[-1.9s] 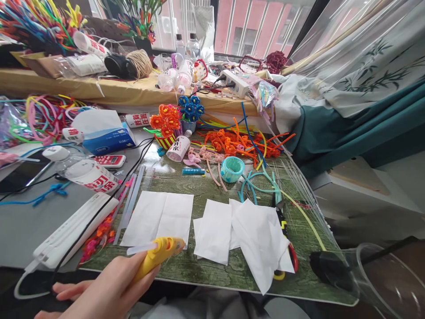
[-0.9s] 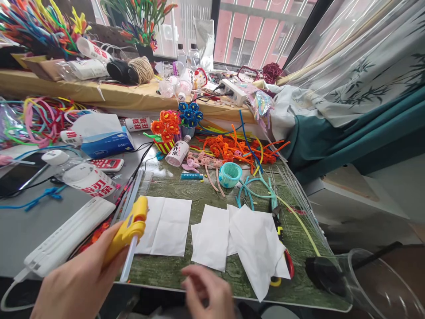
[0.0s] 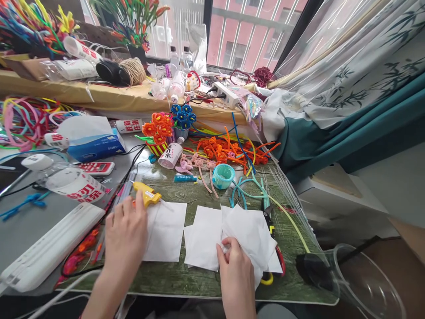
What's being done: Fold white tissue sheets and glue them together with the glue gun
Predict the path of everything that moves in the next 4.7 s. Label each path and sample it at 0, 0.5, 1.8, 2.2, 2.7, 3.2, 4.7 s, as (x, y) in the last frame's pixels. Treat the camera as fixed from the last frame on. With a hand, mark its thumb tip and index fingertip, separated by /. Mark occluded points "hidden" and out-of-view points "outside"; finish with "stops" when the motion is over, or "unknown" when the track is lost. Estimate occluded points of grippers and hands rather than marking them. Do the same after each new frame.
white tissue sheet: (205, 237) (206, 227) (206, 268) (205, 241) (205, 236) stops
left hand: (146, 213)/(146, 198) (206, 238)/(211, 247) (183, 249)/(174, 268) (181, 226)/(178, 240) (179, 223)/(176, 237) (180, 223)/(177, 236) (178, 238)/(184, 216)
right hand: (224, 241)/(221, 249) (224, 243)/(219, 249) (221, 248)/(217, 253) (226, 222)/(241, 242) (226, 217)/(240, 236) (224, 214)/(237, 235) (223, 216)/(235, 237)

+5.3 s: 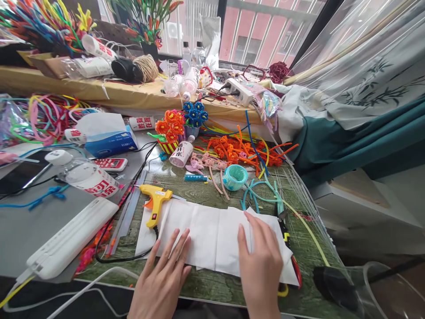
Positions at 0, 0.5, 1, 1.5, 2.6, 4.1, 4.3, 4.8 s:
yellow glue gun: (156, 198) (156, 198) (156, 198) (153, 198) (123, 202) hidden hidden hidden
white tissue sheet: (156, 231) (156, 231) (156, 231) (156, 231) (154, 220) (161, 221) (166, 217) (129, 197)
white tissue sheet: (214, 238) (216, 237) (216, 237) (216, 237) (216, 237) (213, 240) (211, 243) (162, 215)
left hand: (184, 263)/(191, 237) (180, 274)/(189, 251) (181, 274)/(189, 251) (155, 232)/(151, 218) (118, 235)/(118, 213) unknown
right hand: (239, 227)/(238, 215) (188, 231)/(188, 211) (193, 230)/(193, 208) (193, 236)/(189, 213) (147, 249)/(147, 234) (168, 238)/(161, 234) (178, 229)/(173, 226) (103, 224)/(115, 205)

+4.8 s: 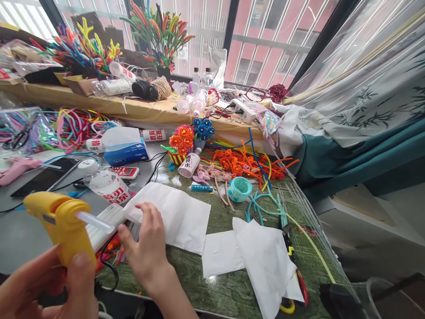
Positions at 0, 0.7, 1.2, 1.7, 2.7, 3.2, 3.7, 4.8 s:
white tissue sheet: (147, 203) (146, 218) stops
white tissue sheet: (182, 220) (191, 221) (201, 219) stops
white tissue sheet: (222, 253) (222, 253) (218, 255) (235, 232) (223, 222) (219, 242) (234, 252) (235, 237)
right hand: (126, 227)/(135, 210) (168, 262)/(168, 230) (222, 254)/(219, 234) (240, 227)/(239, 230) (219, 240)/(218, 233) (213, 241)/(210, 236) (257, 235)/(252, 241) (221, 265)/(218, 236)

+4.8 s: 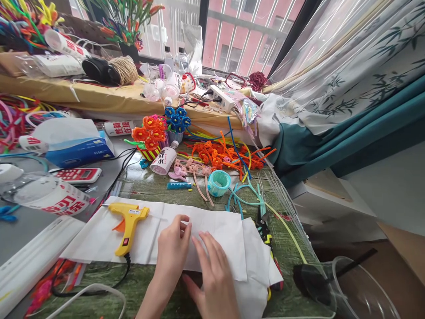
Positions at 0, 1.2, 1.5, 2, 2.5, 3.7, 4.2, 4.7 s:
yellow glue gun: (130, 218) (130, 218) (130, 215) (131, 217) (130, 221) (161, 233) (152, 240) (156, 230)
white tissue sheet: (103, 233) (103, 233) (103, 233) (103, 233) (109, 215) (136, 231) (127, 233) (127, 233)
white tissue sheet: (212, 237) (213, 235) (217, 236) (215, 237) (212, 237) (208, 237) (208, 232) (205, 229)
left hand: (191, 224)/(190, 223) (186, 221)/(187, 216) (140, 228)/(122, 227) (135, 230)/(123, 232) (129, 239)/(120, 222) (148, 251)/(151, 235) (148, 255)/(143, 239) (166, 238)/(165, 254)
right hand: (198, 269)/(194, 239) (200, 256)/(194, 252) (201, 255)/(197, 257) (195, 255)/(190, 258) (196, 258)/(191, 260) (210, 255)/(211, 254) (207, 248)/(207, 251) (190, 247)/(194, 234)

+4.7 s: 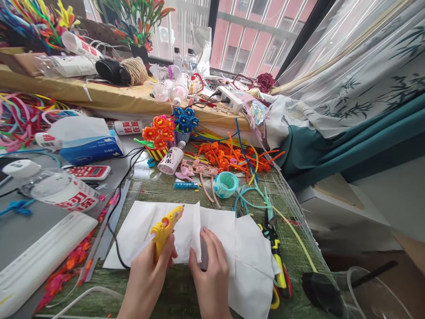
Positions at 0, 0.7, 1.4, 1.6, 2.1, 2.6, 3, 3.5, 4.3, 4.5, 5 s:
yellow glue gun: (165, 229) (163, 227) (166, 221) (169, 219) (173, 217) (173, 218) (173, 216) (173, 217) (171, 226) (170, 229) (168, 237)
left hand: (174, 237)/(173, 253) (171, 237)/(173, 248) (176, 230)/(172, 249) (180, 228)/(173, 247) (179, 227)/(173, 241) (180, 228)/(174, 240) (179, 227)/(172, 242) (180, 228)/(173, 242) (177, 238)/(169, 257) (175, 242)/(169, 256) (173, 251)/(162, 269)
right hand: (198, 248)/(201, 235) (209, 259)/(197, 234) stops

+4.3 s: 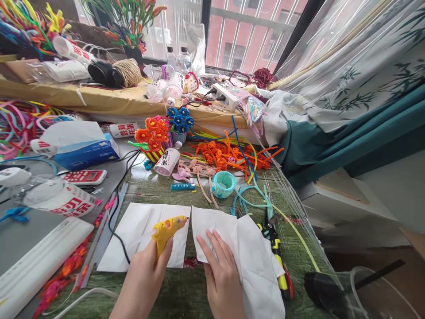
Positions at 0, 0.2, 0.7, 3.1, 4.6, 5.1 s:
yellow glue gun: (166, 229) (166, 233) (163, 241) (142, 271) (169, 234) (142, 249)
left hand: (173, 242)/(164, 261) (171, 246)/(165, 260) (168, 255)/(157, 275) (152, 280)/(153, 278) (173, 246)/(164, 263) (152, 263)/(148, 272)

